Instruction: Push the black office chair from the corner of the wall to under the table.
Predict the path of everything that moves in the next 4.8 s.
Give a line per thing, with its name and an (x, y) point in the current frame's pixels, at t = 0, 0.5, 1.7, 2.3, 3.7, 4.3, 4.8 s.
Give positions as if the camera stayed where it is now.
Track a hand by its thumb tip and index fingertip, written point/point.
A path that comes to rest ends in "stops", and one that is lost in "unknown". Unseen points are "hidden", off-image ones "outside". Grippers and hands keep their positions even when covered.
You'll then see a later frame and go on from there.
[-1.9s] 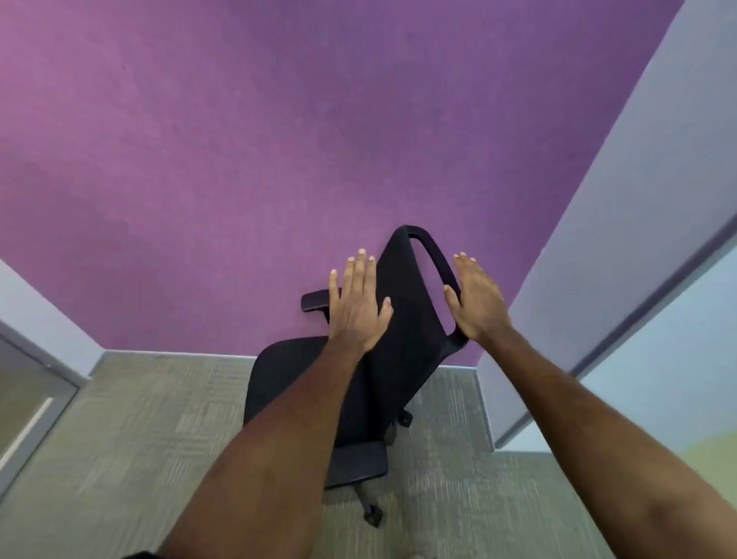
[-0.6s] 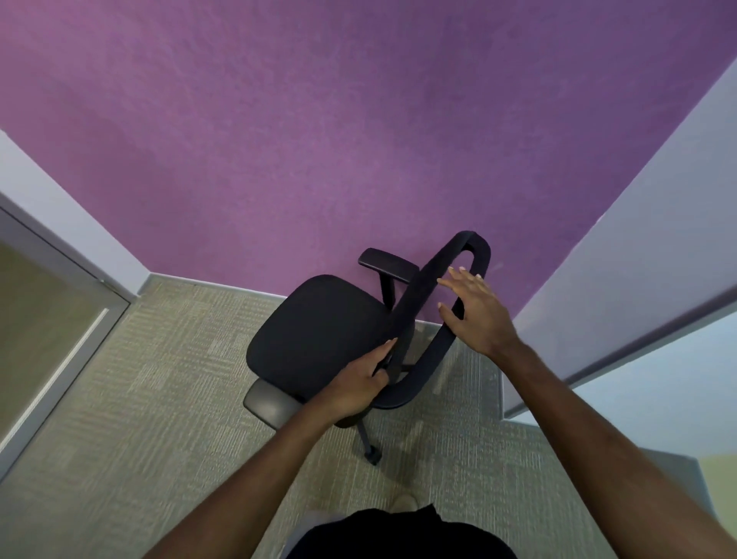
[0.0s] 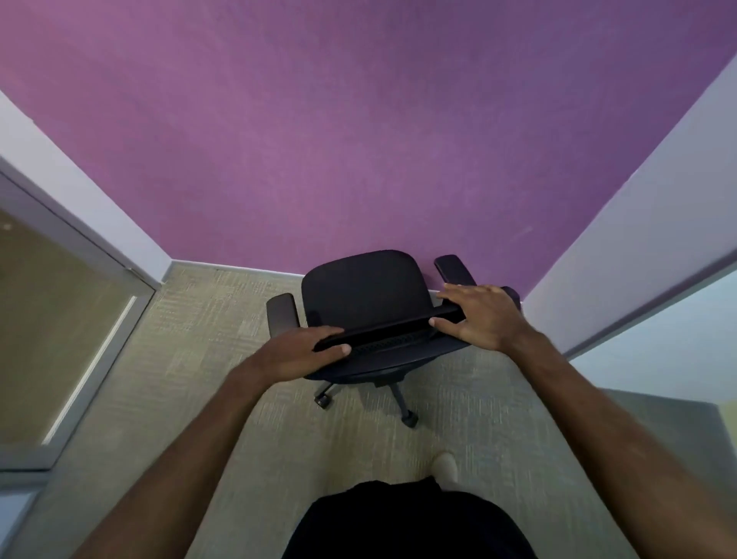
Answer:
black office chair: (378, 323) (342, 350) (346, 544) outside outside outside outside
left hand: (347, 351)/(343, 333) (296, 382)/(285, 333) outside/(251, 539) outside/(353, 553) outside outside outside
right hand: (429, 321)/(435, 293) (353, 391)/(391, 349) outside outside outside outside outside

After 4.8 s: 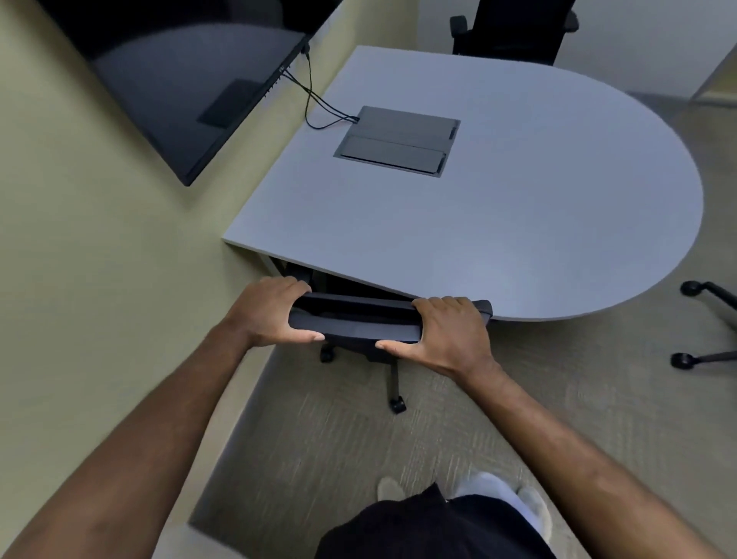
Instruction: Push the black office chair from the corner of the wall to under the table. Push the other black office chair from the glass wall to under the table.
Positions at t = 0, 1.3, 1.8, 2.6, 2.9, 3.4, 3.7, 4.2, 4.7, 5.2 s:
black office chair: (363, 326) (334, 294) (334, 297) (340, 318) stops
black office chair: (716, 326) (716, 326) (716, 326) (716, 326) (716, 326) (716, 326) (716, 326) (716, 326) outside outside
left hand: (320, 333)/(304, 292) (323, 304)/(320, 262) (326, 304)/(313, 267) (436, 310)/(418, 282) (567, 339)/(552, 304) outside outside outside outside outside
right hand: (379, 339)/(422, 319) (325, 298)/(376, 293) (327, 300)/(372, 292) (482, 356)/(494, 320) (626, 394)/(638, 360) outside outside outside outside outside

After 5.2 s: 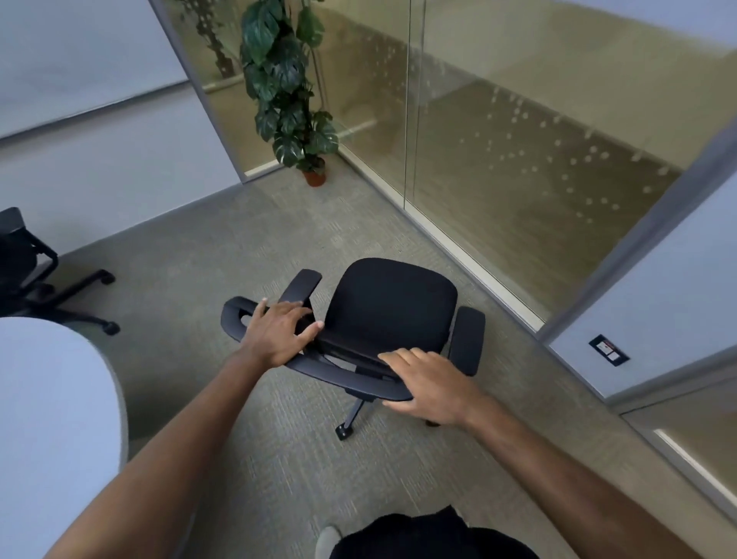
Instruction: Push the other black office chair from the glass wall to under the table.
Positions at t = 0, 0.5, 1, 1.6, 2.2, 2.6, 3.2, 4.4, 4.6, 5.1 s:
black office chair: (368, 340) (381, 341) (387, 347) (377, 287) (356, 273) (330, 292) (291, 350) (245, 397) (242, 399) (242, 410)
left hand: (321, 323)/(310, 317) (373, 378)/(349, 341) (387, 371)/(347, 343) (395, 266)/(353, 263) (405, 227)/(361, 239) (391, 236)/(352, 261) (354, 282)/(315, 320) (293, 293)/(266, 346) (288, 296)/(260, 351) (277, 310)/(253, 365)
right hand: (386, 400)/(385, 351) (421, 347)/(434, 327) (437, 318)/(448, 312) (422, 217)/(428, 223) (409, 186)/(411, 189) (396, 206)/(376, 203) (355, 251)/(311, 254) (277, 264)/(253, 277) (272, 265)/(248, 280) (260, 275)/(235, 292)

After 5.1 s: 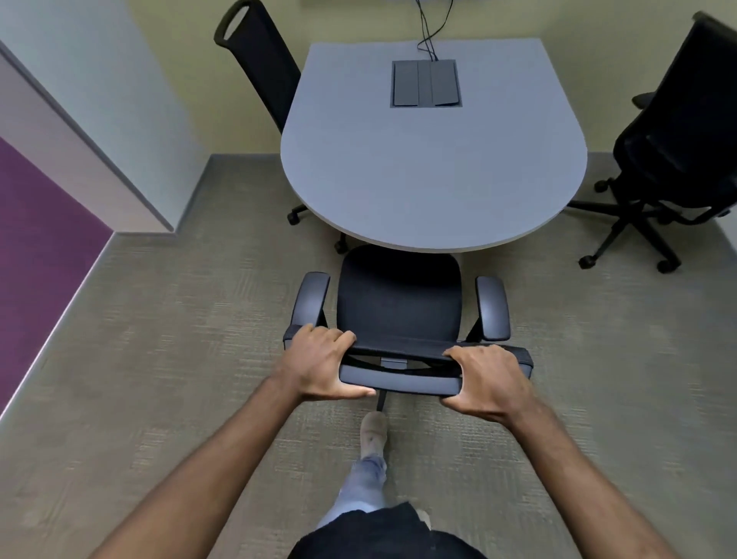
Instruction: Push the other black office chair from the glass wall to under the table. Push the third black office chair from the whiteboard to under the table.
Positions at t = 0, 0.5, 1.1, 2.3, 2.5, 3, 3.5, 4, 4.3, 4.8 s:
black office chair: (400, 337) (402, 331) (398, 308) (413, 300) (417, 292) (407, 278) (404, 282) (406, 275) stops
left hand: (373, 388)/(347, 343) (377, 384)/(346, 342) (374, 329)/(341, 301) (397, 305)/(361, 281) (401, 290)/(367, 267) (393, 260)/(366, 236) (389, 266)/(366, 239) (398, 277)/(391, 248) (439, 316)/(433, 277) (539, 375)/(543, 338)
right hand: (443, 394)/(446, 360) (446, 388)/(445, 349) (428, 331)/(434, 303) (450, 309)/(454, 281) (452, 296)/(454, 271) (443, 265)/(447, 247) (440, 274)/(444, 247) (473, 294)/(487, 256) (515, 337)/(527, 301) (598, 412)/(613, 384)

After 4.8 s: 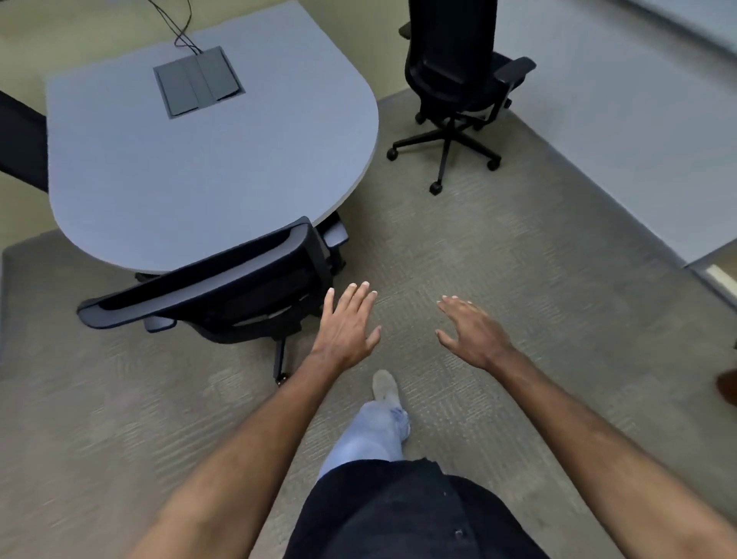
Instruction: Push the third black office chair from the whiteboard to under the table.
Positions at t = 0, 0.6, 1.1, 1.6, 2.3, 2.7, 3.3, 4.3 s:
left hand: (378, 327)/(370, 290) (434, 207)/(430, 182) (455, 110)/(448, 91) (456, 12)/outside outside outside outside outside
right hand: (438, 330)/(442, 299) (503, 215)/(514, 197) (518, 100)/(527, 86) outside outside outside outside outside

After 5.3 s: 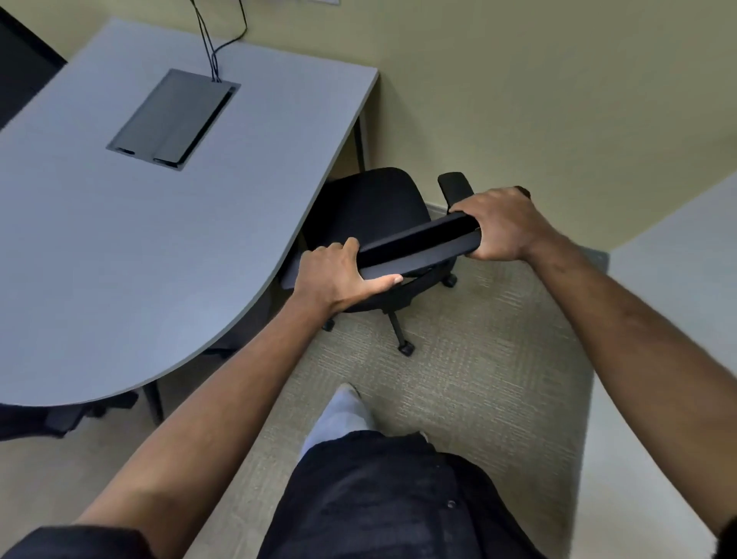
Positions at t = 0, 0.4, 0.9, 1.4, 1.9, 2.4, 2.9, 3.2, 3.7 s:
black office chair: (391, 240) (374, 198) (360, 159) (359, 124) (359, 113) (363, 118) (362, 126) (363, 132) (356, 142)
left hand: (400, 272)/(351, 257) (396, 219)/(342, 226) (379, 168)/(331, 189) (373, 115)/(333, 146) (372, 103)/(335, 135) (371, 112)/(331, 132) (364, 116)/(328, 123) (353, 122)/(321, 123) (307, 104)/(266, 72)
right hand: (463, 248)/(458, 227) (445, 189)/(428, 160) (410, 132)/(393, 120) (390, 90)/(373, 87) (387, 79)/(371, 75) (391, 85)/(365, 72) (390, 94)/(362, 64) (387, 116)/(358, 62) (356, 88)/(351, 60)

